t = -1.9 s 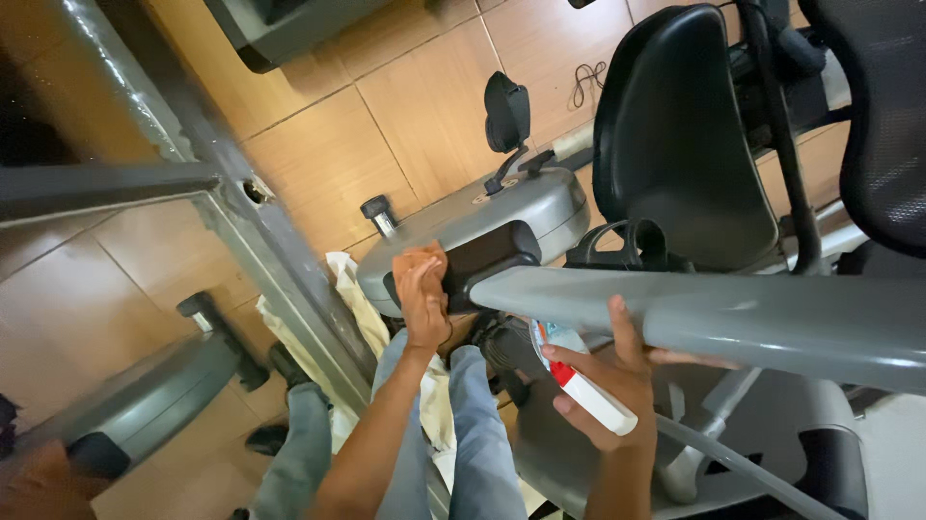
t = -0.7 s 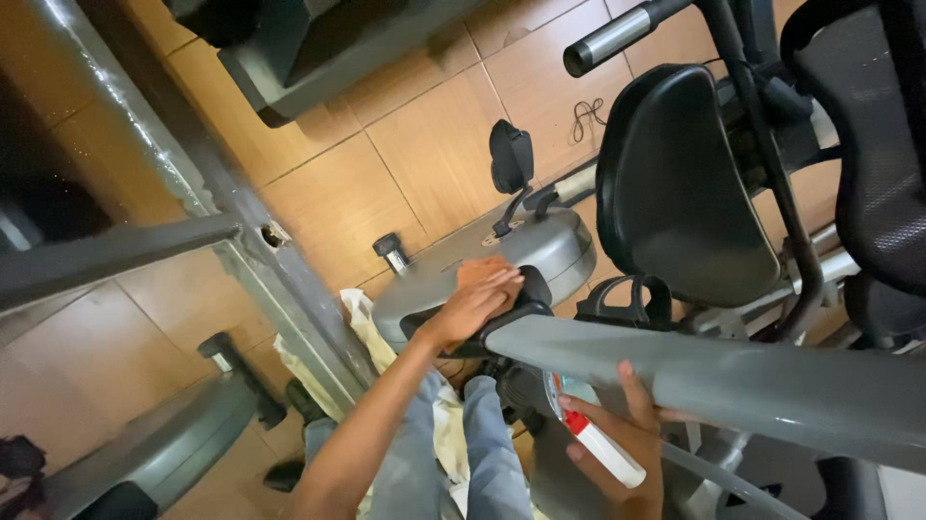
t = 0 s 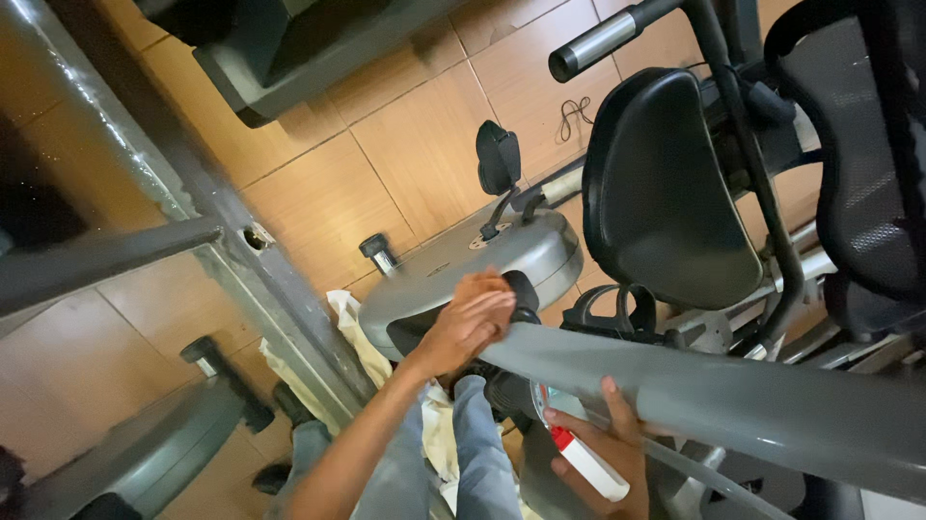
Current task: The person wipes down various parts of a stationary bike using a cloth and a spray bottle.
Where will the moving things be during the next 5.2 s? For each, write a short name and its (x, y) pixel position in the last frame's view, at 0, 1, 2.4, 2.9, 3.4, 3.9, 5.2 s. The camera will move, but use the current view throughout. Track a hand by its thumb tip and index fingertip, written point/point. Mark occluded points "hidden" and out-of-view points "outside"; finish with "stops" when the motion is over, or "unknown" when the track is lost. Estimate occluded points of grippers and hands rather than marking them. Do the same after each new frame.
brown cleaning cloth: (482, 289) (504, 293) (490, 402) (461, 441) (480, 443) (498, 444) (686, 451)
spray bottle with white and red nozzle: (579, 451) (584, 451) (590, 478) outside outside outside outside
left hand: (492, 319)/(511, 300) (517, 322)/(536, 309) (470, 375)/(495, 378) (408, 418)/(453, 390) (456, 433)/(475, 412) (468, 426)/(491, 412) (636, 399)/(701, 371)
right hand: (556, 456)/(554, 417) (560, 457)/(559, 421) (576, 486)/(569, 439) outside/(556, 508) (542, 517)/(535, 501) (544, 516)/(539, 494) (589, 516)/(589, 491)

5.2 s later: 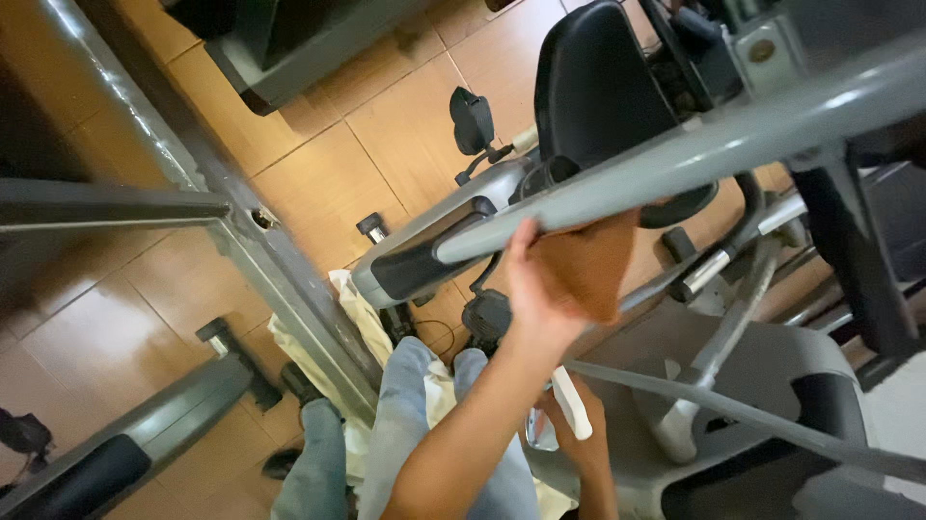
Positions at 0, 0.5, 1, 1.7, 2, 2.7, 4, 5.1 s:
brown cleaning cloth: (587, 263) (575, 237) (654, 188) (641, 223) (649, 205) (662, 199) (589, 235) (613, 238)
spray bottle with white and red nozzle: (561, 407) (599, 424) (628, 447) (624, 426) (610, 421) (601, 407) hidden hidden
left hand: (536, 215)/(594, 190) (512, 192)/(562, 192) (585, 148)/(647, 138) (573, 175)/(676, 157) (590, 154)/(655, 154) (600, 152)/(617, 153) (548, 200)/(610, 175) (565, 189)/(621, 187)
right hand: (546, 399)/(548, 380) (583, 410)/(582, 388) (607, 436)/(614, 401) (602, 411)/(612, 377) (591, 412)/(595, 383) (599, 382)/(594, 373) unknown

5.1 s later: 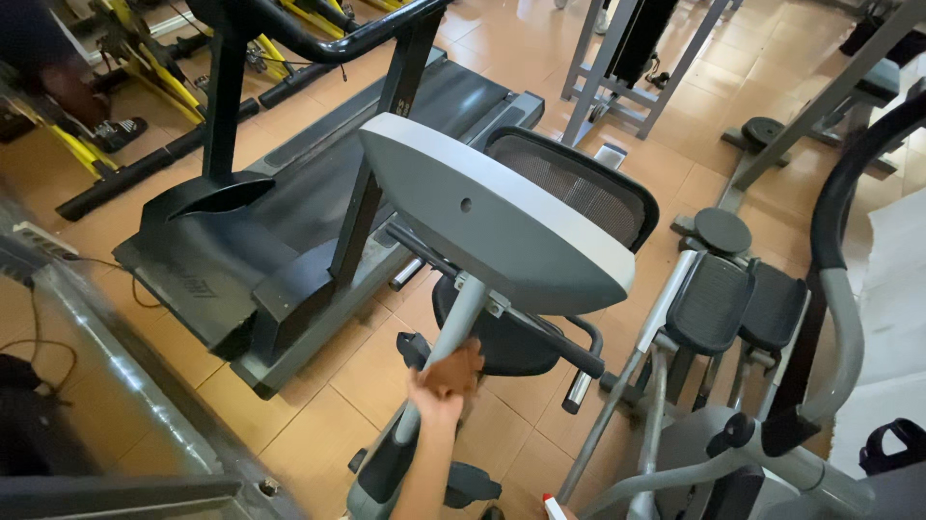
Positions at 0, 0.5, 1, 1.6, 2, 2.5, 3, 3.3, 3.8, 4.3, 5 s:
brown cleaning cloth: (454, 370) (463, 354) (477, 323) (441, 391) (460, 357) (456, 368) (453, 367) (452, 367) (449, 374) (450, 375) (458, 350)
spray bottle with white and red nozzle: hidden (558, 517) outside outside outside (533, 496) (486, 355) (488, 352) (492, 349) stops
left hand: (419, 355)/(450, 347) (414, 353)/(433, 343) (428, 317)/(460, 304) (398, 393)/(427, 381) (416, 354)/(460, 337) (412, 363)/(457, 348) (420, 348)/(442, 355) (420, 343)/(440, 355) (418, 350)/(445, 355) (419, 352)/(446, 355) (429, 319)/(454, 331)

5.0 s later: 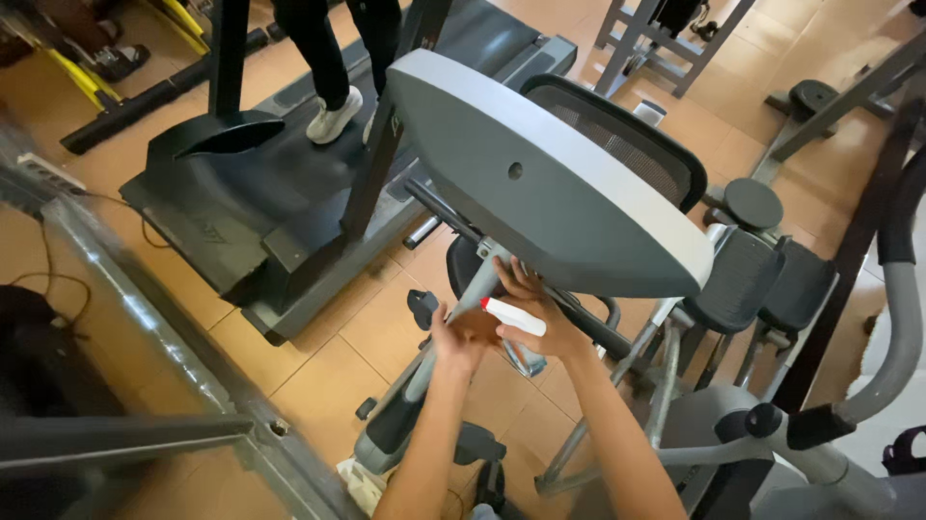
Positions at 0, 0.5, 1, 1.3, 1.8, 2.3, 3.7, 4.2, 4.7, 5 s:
brown cleaning cloth: (475, 326) (472, 334) (454, 366) (472, 328) (455, 366) (429, 289) (457, 295) (471, 275) (452, 302) (474, 275)
spray bottle with white and red nozzle: (515, 325) (516, 326) (513, 331) (515, 329) (514, 329) (512, 332) (507, 333) (508, 333) (492, 367) (476, 350)
left hand: (446, 293)/(471, 305) (445, 304)/(464, 316) (426, 318)/(472, 329) (444, 302)/(470, 308) (420, 360)/(440, 363) (441, 313)/(436, 290) (460, 315)/(458, 285) (476, 295)/(474, 264) (465, 326)/(464, 291) (482, 314)/(478, 276)
right hand: (493, 333)/(486, 315) (494, 335)/(482, 312) (494, 338)/(485, 320) (494, 335)/(483, 315) (495, 337)/(486, 320) (494, 340)/(484, 321) (493, 342)/(481, 319) (492, 343)/(480, 318) (469, 356)/(471, 342) (452, 344)/(458, 324)

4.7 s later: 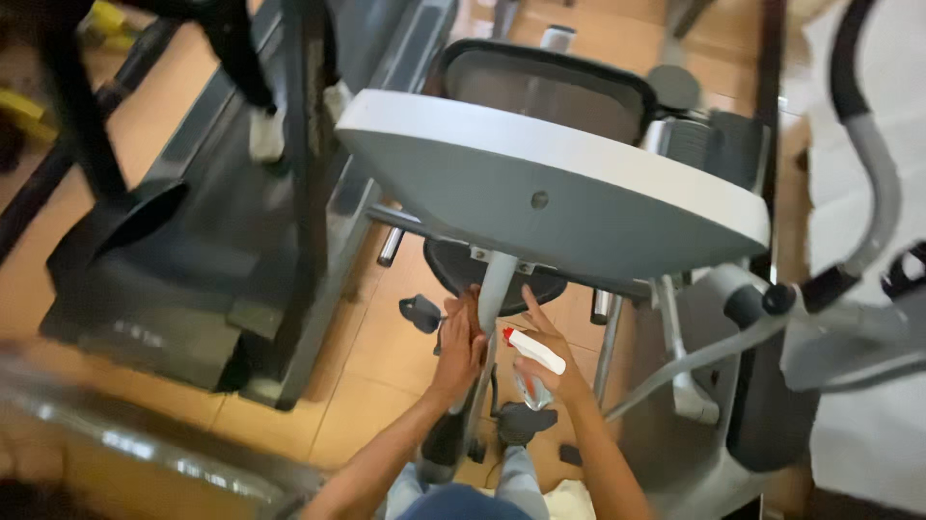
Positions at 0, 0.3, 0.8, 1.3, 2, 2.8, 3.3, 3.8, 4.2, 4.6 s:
brown cleaning cloth: (463, 309) (473, 274) (470, 280) (464, 308) (447, 354) (455, 316) (449, 361) (453, 356) (439, 389) (449, 368)
spray bottle with white and red nozzle: (535, 360) (516, 353) (517, 359) (514, 363) (504, 370) (488, 383) (489, 382) (487, 381) (499, 389) (506, 397)
left hand: (486, 327)/(470, 293) (497, 308)/(477, 273) (493, 311)/(475, 278) (485, 332)/(467, 294) (470, 362)/(459, 326) (481, 341)/(463, 303) (470, 378)/(457, 349) (469, 379)/(459, 349) (438, 400)/(454, 380) (431, 377)/(440, 335)
right hand: (510, 360)/(503, 343) (492, 357)/(487, 334) (496, 363)/(489, 338) (493, 365)/(488, 334) (483, 369)/(479, 346) (466, 385)/(466, 366) (465, 386)/(466, 370) (466, 384)/(470, 369) (477, 389)/(477, 371) (488, 401)/(477, 391)

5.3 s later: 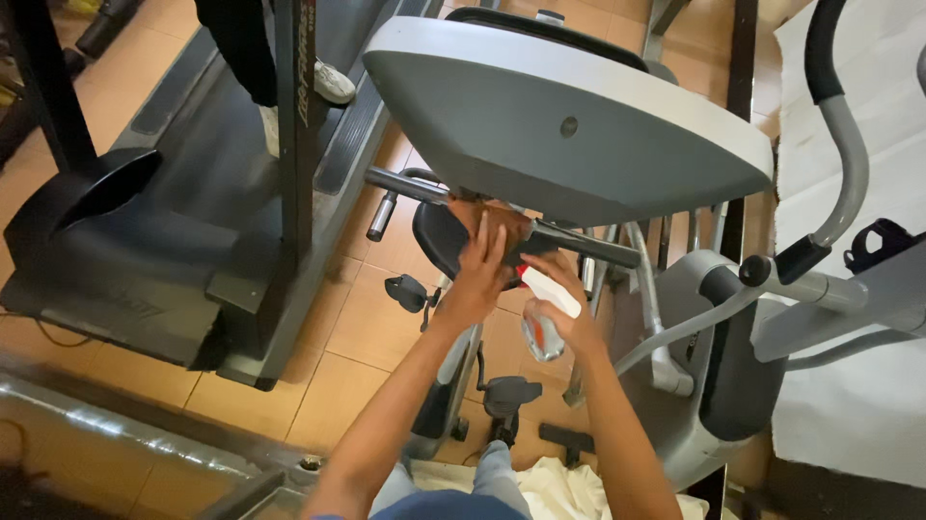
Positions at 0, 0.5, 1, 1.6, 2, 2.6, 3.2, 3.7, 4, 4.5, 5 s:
brown cleaning cloth: (489, 227) (475, 234) (467, 259) (462, 275) (463, 287) (458, 287) (452, 325) (450, 345) (450, 335) (452, 343) (461, 326)
spray bottle with white and red nozzle: (547, 302) (540, 287) (525, 292) (511, 319) (498, 340) (493, 343) (499, 335) (494, 334) (481, 356) (477, 372) (488, 370)
left hand: (502, 265)/(500, 228) (512, 289)/(511, 266) (500, 308)/(503, 286) (491, 318)/(499, 299) (483, 338)/(491, 321) (482, 332)/(488, 325) (469, 365)/(479, 347) (459, 372)/(470, 350) (463, 380)/(470, 364) (465, 379)/(477, 356) (473, 356)/(485, 343)
right hand: (523, 301)/(523, 261) (515, 290)/(508, 243) (505, 300)/(496, 259) (494, 324)/(476, 296) (480, 346)/(467, 317) (476, 347)/(464, 319) (480, 344)/(474, 322) (476, 341)/(471, 323) (462, 361)/(454, 335) (460, 378)/(456, 355) (471, 378)/(465, 350)

